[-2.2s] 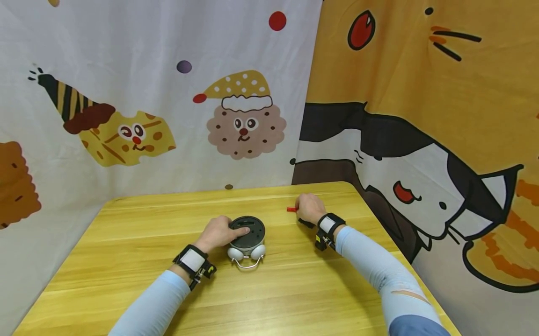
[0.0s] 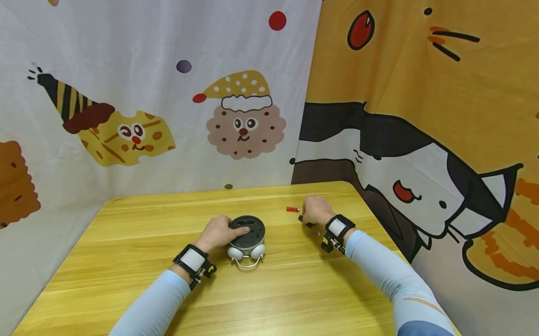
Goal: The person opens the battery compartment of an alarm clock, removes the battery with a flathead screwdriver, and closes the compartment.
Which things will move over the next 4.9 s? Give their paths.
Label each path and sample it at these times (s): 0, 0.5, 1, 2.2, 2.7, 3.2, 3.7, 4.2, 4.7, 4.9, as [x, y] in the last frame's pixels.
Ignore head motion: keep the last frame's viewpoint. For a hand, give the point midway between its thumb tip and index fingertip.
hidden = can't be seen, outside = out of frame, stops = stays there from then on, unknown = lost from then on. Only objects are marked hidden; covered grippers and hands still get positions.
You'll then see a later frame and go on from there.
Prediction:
black battery compartment cover: [305, 220] [303, 220] [301, 220] [294, 218] [289, 214] [281, 211] [270, 210] [260, 212] [252, 217] [250, 219]
right hand: [307, 221] [305, 220] [303, 221] [295, 216] [290, 212] [283, 208] [273, 208] [262, 210] [252, 215] [251, 216]

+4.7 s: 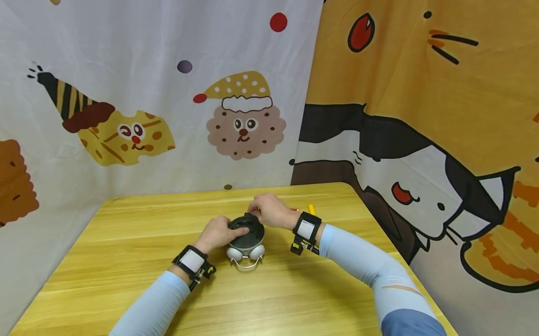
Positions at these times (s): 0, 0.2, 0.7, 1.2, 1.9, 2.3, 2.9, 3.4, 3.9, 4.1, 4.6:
black battery compartment cover: [251, 217] [250, 219] [245, 221] [244, 221] [244, 221] [243, 222] [241, 222] [239, 221] [241, 221] [242, 220] hidden
right hand: [252, 215] [250, 217] [246, 219] [246, 220] [245, 220] [245, 221] [245, 223] [249, 229] [249, 229] [252, 230] [263, 230]

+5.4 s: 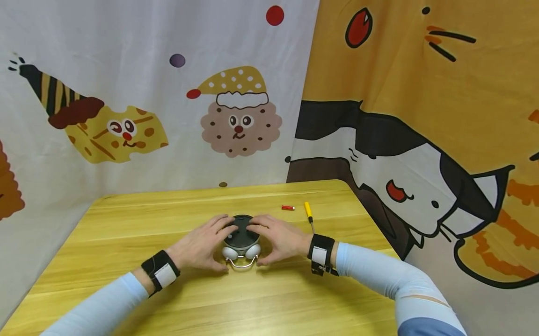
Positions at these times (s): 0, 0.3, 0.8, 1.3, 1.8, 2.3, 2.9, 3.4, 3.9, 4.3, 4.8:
white twin-bell alarm clock: [241, 239] [241, 238] [242, 239] [242, 238] [242, 238] [243, 238] [243, 236] [243, 229] [245, 225] stops
left hand: [235, 250] [237, 252] [237, 251] [236, 250] [238, 246] [238, 246] [234, 241] [236, 230] [238, 222] stops
right hand: [254, 248] [253, 251] [253, 249] [253, 249] [255, 247] [255, 242] [255, 243] [257, 234] [258, 224] [257, 218] [258, 218]

